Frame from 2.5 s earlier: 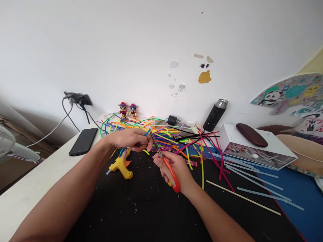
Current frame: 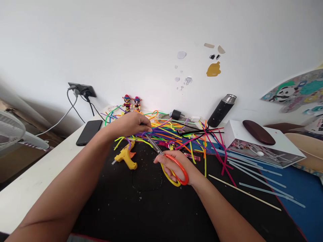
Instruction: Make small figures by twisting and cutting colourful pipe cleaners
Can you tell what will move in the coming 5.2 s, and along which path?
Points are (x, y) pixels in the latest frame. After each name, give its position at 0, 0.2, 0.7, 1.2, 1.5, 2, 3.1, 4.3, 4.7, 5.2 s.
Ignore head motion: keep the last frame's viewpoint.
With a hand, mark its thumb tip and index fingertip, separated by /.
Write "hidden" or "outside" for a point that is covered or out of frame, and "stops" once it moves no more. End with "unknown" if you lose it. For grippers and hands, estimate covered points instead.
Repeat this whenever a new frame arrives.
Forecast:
scissors with red and yellow handles: (166, 157) (166, 153) (171, 148) (164, 158) (163, 160) (167, 153) (170, 154) (171, 149) (170, 150) (166, 157)
blue twisted pipe cleaner: hidden hidden (154, 125) (144, 133) (143, 136) hidden (126, 137) hidden (152, 125) (145, 132)
left hand: (150, 129)/(147, 133) (152, 128)/(149, 131) (153, 130)/(145, 133) (146, 132)/(143, 134) (147, 134)/(145, 136) (153, 130)/(152, 134) (151, 130)/(147, 129) (155, 127)/(153, 129) (153, 128)/(147, 129) (147, 130)/(146, 131)
right hand: (156, 155)/(155, 164) (159, 151)/(158, 160) (167, 145)/(159, 153) (160, 156)/(154, 165) (156, 158)/(154, 167) (160, 150)/(157, 158) (170, 149)/(158, 159) (165, 146)/(159, 154) (170, 146)/(159, 155) (160, 155)/(155, 163)

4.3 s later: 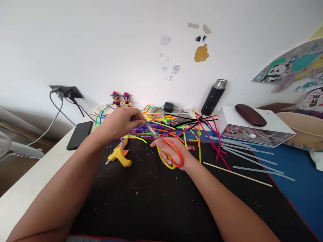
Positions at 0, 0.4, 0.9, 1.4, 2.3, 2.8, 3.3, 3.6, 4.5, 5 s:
scissors with red and yellow handles: (161, 142) (160, 144) (156, 151) (157, 148) (161, 144) (164, 141) (163, 141) (163, 142) (160, 143) (165, 138)
blue twisted pipe cleaner: hidden (140, 120) (135, 129) (132, 132) (126, 138) (147, 113) (128, 144) (125, 145) (122, 144) (120, 143)
left hand: (144, 122)/(142, 124) (140, 123)/(136, 125) (136, 126)/(135, 127) (137, 124)/(137, 127) (144, 119)/(142, 120) (152, 114)/(147, 114) (145, 114)/(147, 112) (145, 114)/(148, 113) (145, 117)/(149, 115) (148, 111)/(145, 113)
right hand: (153, 140)/(151, 148) (157, 140)/(149, 150) (149, 150)/(147, 158) (147, 148)/(148, 156) (161, 137)/(150, 148) (165, 133)/(152, 145) (165, 133)/(149, 142) (166, 133)/(147, 143) (158, 138)/(146, 144) (159, 134)/(151, 139)

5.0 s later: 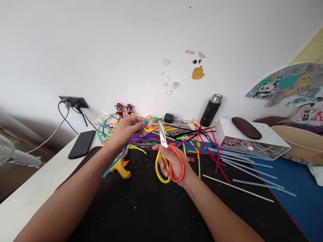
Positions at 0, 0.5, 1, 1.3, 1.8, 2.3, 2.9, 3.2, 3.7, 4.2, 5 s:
scissors with red and yellow handles: (166, 149) (175, 143) stops
blue twisted pipe cleaner: (123, 153) (135, 165) (136, 167) (136, 167) (136, 171) (165, 145) hidden hidden hidden (166, 145) (166, 144)
left hand: (150, 123)/(148, 125) (167, 140)/(164, 140) (166, 142)/(165, 143) (166, 143)/(164, 143) (166, 144)/(168, 144) (164, 142)/(164, 144) (164, 145)/(162, 148) (165, 146)/(165, 147) (169, 144)/(165, 147) (165, 145)/(168, 142) (166, 144)/(168, 143)
right hand: (160, 145)/(152, 150) (168, 139)/(165, 141) (166, 142)/(166, 142) (165, 143)/(166, 143) (168, 142)/(169, 145) (167, 141)/(167, 145) (164, 145)/(165, 146) (165, 144)/(167, 146) (166, 143)/(168, 146) stops

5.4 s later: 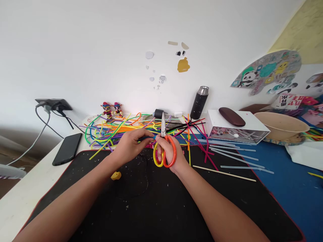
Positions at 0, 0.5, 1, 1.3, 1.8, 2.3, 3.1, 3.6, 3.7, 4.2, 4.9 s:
scissors with red and yellow handles: (164, 138) (163, 138) (164, 139) (160, 142) (168, 175) (172, 189) (165, 193) stops
blue twisted pipe cleaner: (154, 138) (153, 138) (147, 137) (140, 130) (128, 118) (120, 118) (131, 125) (139, 131) (141, 134) (148, 143) (112, 157)
pink lighter: hidden hidden hidden hidden (173, 154) (173, 154) (173, 154) (172, 154) (170, 153) (159, 161) (142, 155)
left hand: (152, 139)/(153, 138) (151, 138)/(152, 139) (146, 139)/(141, 145) (140, 132)/(138, 137) (126, 124)/(127, 128) (118, 124)/(121, 128) (129, 131)/(130, 133) (138, 136)/(138, 138) (139, 138)/(138, 140) (150, 149)/(149, 147) (140, 146)/(141, 148)
right hand: (155, 136)/(157, 139) (155, 135)/(157, 139) (154, 135)/(155, 140) (150, 138)/(152, 144) (154, 181)/(161, 182) (160, 203)/(170, 190) (168, 180)/(169, 175) (171, 154)/(173, 152) (170, 153)/(171, 153) (157, 148)/(159, 159) (139, 142)/(137, 154)

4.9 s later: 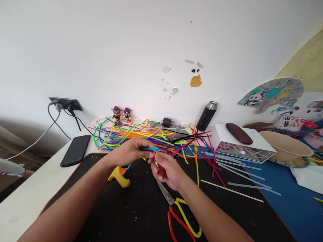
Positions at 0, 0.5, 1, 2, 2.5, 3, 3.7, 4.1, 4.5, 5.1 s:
blue twisted pipe cleaner: (130, 165) (140, 162) (144, 174) (142, 173) (143, 177) (144, 179) (144, 179) (141, 181) (139, 183) (136, 180)
pink lighter: (159, 166) (170, 170) (178, 149) (174, 172) (170, 159) hidden hidden hidden hidden (168, 155)
left hand: (157, 156)/(156, 158) (159, 146)/(155, 151) (165, 151)/(157, 159) (164, 148)/(156, 152) (167, 153)/(160, 158) (170, 157)/(161, 160) (169, 157)/(161, 161) (164, 156)/(159, 161) (164, 157)/(159, 162) (167, 159)/(156, 162)
right hand: (156, 153)/(151, 163) (163, 155)/(163, 162) (174, 147)/(172, 151) (172, 149)/(169, 159) (167, 154)/(170, 166) (162, 155)/(169, 168) (161, 155)/(168, 166) (161, 155)/(168, 166) (160, 156)/(168, 166) (162, 154)/(169, 165)

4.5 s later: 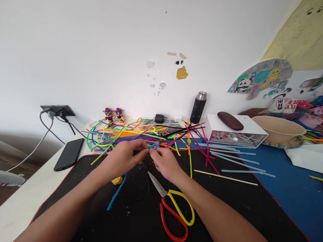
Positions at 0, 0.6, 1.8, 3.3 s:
blue twisted pipe cleaner: (125, 177) (120, 173) hidden (109, 171)
left hand: (150, 150)/(147, 155) (151, 150)/(143, 156) (139, 145)/(140, 146) (142, 143)/(138, 149)

